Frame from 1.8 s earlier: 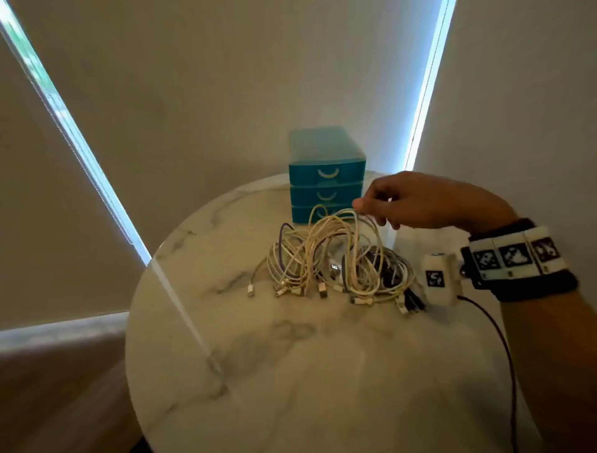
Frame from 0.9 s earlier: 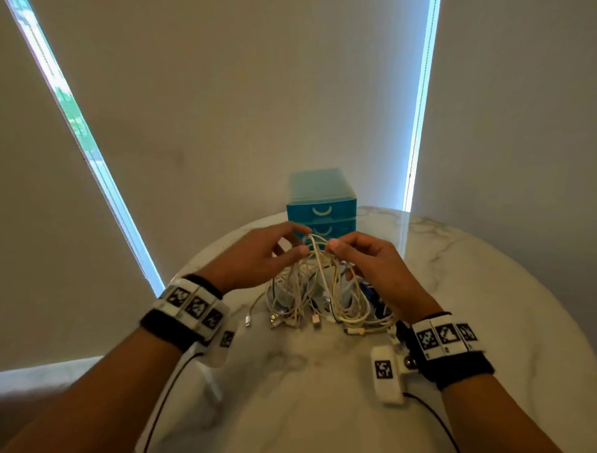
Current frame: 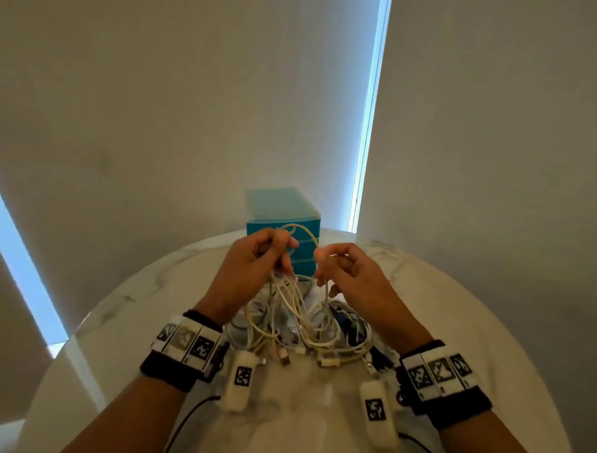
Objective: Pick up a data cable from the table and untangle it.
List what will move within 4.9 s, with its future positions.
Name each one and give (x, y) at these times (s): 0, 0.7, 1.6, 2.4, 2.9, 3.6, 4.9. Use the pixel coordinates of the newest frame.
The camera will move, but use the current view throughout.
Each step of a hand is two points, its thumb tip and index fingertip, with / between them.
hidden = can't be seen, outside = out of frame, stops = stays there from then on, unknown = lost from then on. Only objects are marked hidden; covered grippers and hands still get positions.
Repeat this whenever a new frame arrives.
white data cable: (303, 229) (295, 198) (303, 259) (250, 241) (289, 244) (326, 253) (331, 195)
tangled bunch of cables: (306, 325) (302, 325) (306, 322) (290, 319) (286, 324) (277, 329) (275, 325)
left hand: (282, 234)/(293, 245) (309, 282)/(300, 265) (301, 266)/(304, 251) (251, 233)/(250, 231) (281, 241)/(276, 230) (294, 249)/(308, 246) (286, 242)/(292, 241)
right hand: (320, 253)/(319, 256) (324, 231)/(323, 219) (359, 232)/(361, 225) (318, 284)/(319, 282) (309, 261)/(313, 244) (285, 268)/(281, 271) (283, 277)/(282, 265)

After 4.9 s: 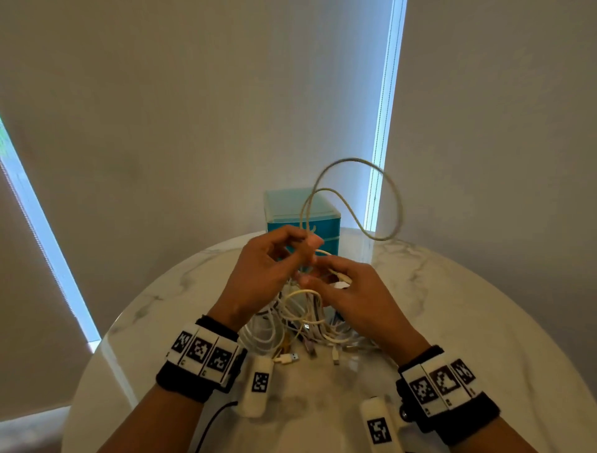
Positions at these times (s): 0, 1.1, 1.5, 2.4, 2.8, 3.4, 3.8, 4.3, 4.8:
white data cable: (354, 191) (355, 205) (411, 189) (330, 237) (339, 231) (380, 241) (387, 239) (298, 194) (207, 269)
tangled bunch of cables: (300, 322) (298, 317) (301, 326) (313, 321) stops
left hand: (311, 240)/(316, 239) (285, 239)/(284, 240) (313, 248)/(317, 239) (302, 246)/(302, 246) (309, 246)/(310, 246) (313, 241)/(314, 214) (349, 255)/(356, 244) (125, 117)/(125, 111) (143, 202)/(143, 180)
right hand: (308, 275)/(306, 263) (290, 312)/(300, 292) (313, 270)/(312, 271) (362, 239)/(346, 248) (336, 252)/(368, 231) (370, 231)/(345, 235) (370, 231)/(343, 233) (461, 34)/(402, 29) (265, 200)/(253, 220)

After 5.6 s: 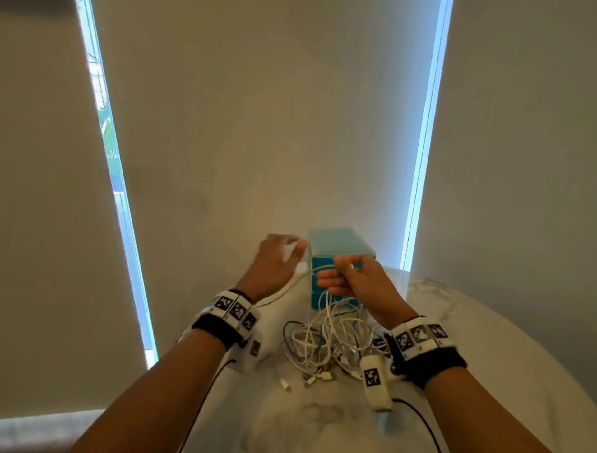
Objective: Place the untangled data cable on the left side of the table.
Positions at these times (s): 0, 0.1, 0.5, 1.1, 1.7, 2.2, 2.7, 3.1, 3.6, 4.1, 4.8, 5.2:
white data cable: (285, 290) (206, 320) (217, 323) (227, 319) (230, 315) (227, 322) (222, 327) stops
white data cable: hidden hidden (342, 298) (367, 266) (374, 258) (409, 280) (361, 302) (316, 302) (393, 305) (416, 298) (377, 269) (377, 273)
tangled bunch of cables: (331, 344) (331, 344) (331, 344) (357, 340) (354, 337) (360, 340) (348, 342) (355, 338) (354, 341) (350, 340) (347, 338) (344, 338)
left hand: (304, 246)/(299, 243) (334, 237)/(343, 249) (320, 247)/(332, 270) (357, 276)/(354, 279) (357, 242)/(355, 250) (368, 299)/(369, 279) (350, 286)/(347, 286) (345, 279)/(343, 278) (355, 293)/(356, 274) (359, 305)/(361, 299) (322, 263)/(326, 267) (340, 269)/(344, 272)
right hand: (338, 252)/(335, 262) (336, 248)/(338, 261) (356, 319)/(350, 313) (383, 274)/(376, 269) (356, 295)/(362, 286) (398, 280)/(384, 277) (353, 300)/(364, 282) (385, 305)/(378, 300) (372, 289)/(371, 290) (395, 276)/(385, 268) (371, 289)/(362, 287) (347, 303)/(352, 294)

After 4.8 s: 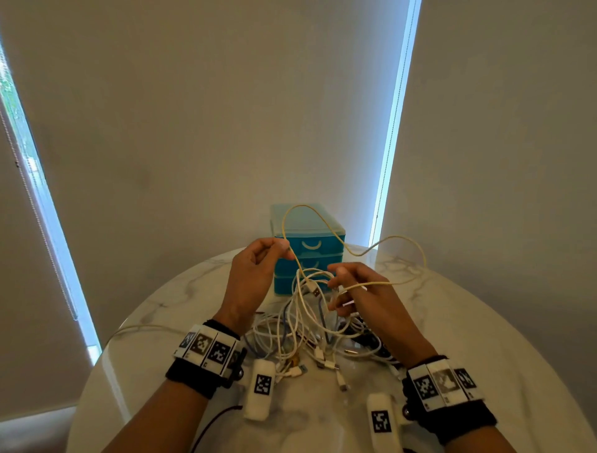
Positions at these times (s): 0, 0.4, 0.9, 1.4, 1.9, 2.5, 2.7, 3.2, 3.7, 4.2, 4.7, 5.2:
white data cable: (149, 326) (150, 326) (146, 329) (132, 331) (134, 325) (127, 331) (142, 327) (148, 330) (149, 332) (154, 330) (148, 329) (158, 326)
white data cable: (347, 248) (347, 252) (381, 238) (364, 256) (337, 258) (343, 250) (339, 236) (301, 247) (327, 216) (360, 229) (311, 226) (322, 221)
tangled bunch of cables: (312, 332) (308, 333) (309, 332) (312, 335) (312, 335) (312, 335) (312, 335) (307, 336) (315, 336) (317, 336) (316, 319) (305, 327)
left hand: (283, 242)/(288, 247) (304, 249)/(309, 252) (309, 259)/(311, 269) (270, 229)/(306, 252) (227, 242)/(222, 236) (212, 224)/(220, 230) (318, 260)/(316, 271) (307, 249)/(308, 254) (330, 278)/(330, 258) (336, 274)/(333, 276) (287, 236)/(287, 245) (309, 244)/(312, 246)
right hand: (340, 271)/(329, 269) (313, 288)/(318, 277) (345, 259)/(343, 256) (319, 269)/(316, 263) (355, 261)/(326, 291) (371, 257)/(353, 254) (352, 254)/(338, 254) (323, 278)/(318, 268) (336, 268)/(343, 256) (351, 252)/(349, 246) (355, 271)/(358, 271) (322, 282)/(323, 272)

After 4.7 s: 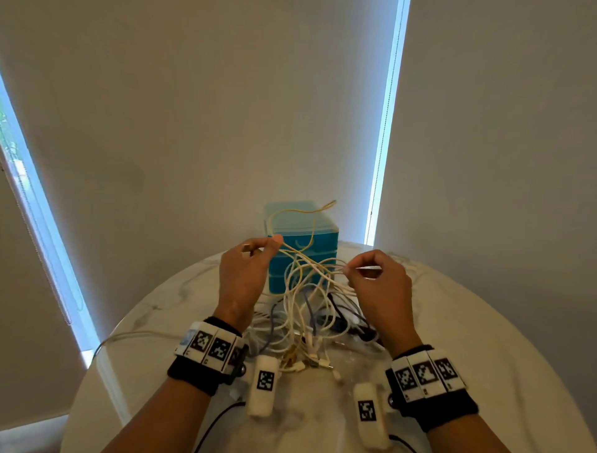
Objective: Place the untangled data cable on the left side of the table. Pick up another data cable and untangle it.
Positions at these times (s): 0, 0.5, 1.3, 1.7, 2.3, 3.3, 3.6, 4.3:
white data cable: (140, 333) (150, 329) (148, 331) (135, 334) (152, 337) (138, 331) (128, 332) (107, 331)
white data cable: (303, 224) (314, 219) (297, 215) (331, 197) (294, 235) (276, 228) (295, 227) (257, 252)
tangled bunch of cables: (310, 318) (299, 326) (302, 318) (300, 326) (303, 333) (303, 336) (293, 340) (293, 340)
left hand: (279, 235)/(279, 243) (301, 243)/(305, 244) (319, 271)/(312, 256) (296, 251)/(293, 262) (299, 264)/(293, 255) (257, 228)/(262, 231) (252, 221)/(265, 235) (170, 211)/(192, 220)
right hand: (348, 268)/(351, 268) (316, 280)/(317, 270) (325, 248)/(324, 245) (348, 209)/(345, 208) (313, 272)/(319, 266) (312, 274)/(320, 247) (335, 231)/(337, 223) (301, 233)/(294, 230)

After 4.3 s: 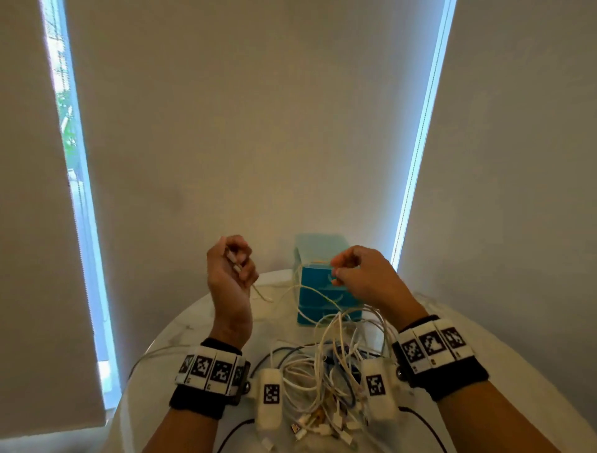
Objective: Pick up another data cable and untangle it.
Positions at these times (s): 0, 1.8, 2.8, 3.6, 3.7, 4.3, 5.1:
white data cable: (163, 349) (180, 345) (242, 319) (218, 320) (216, 319) (222, 320) (214, 325)
white data cable: (298, 285) (300, 298) (276, 302) (251, 315) (247, 314) (252, 310) (252, 325)
white data cable: hidden hidden hidden (398, 240) (387, 234) (383, 266) (432, 268)
tangled bunch of cables: (322, 374) (322, 374) (322, 374) (353, 361) (355, 362) (344, 372) (360, 371)
left hand: (226, 241)/(245, 250) (294, 253)/(322, 269) (275, 252)/(283, 235) (359, 300)/(353, 303) (352, 294)/(348, 278) (352, 278)/(352, 274) (370, 319)/(368, 308)
right hand: (339, 269)/(333, 266) (322, 288)/(326, 281) (323, 265)/(330, 258) (431, 227)/(426, 227) (419, 231)/(412, 230) (339, 315)/(337, 300) (400, 285)/(391, 285)

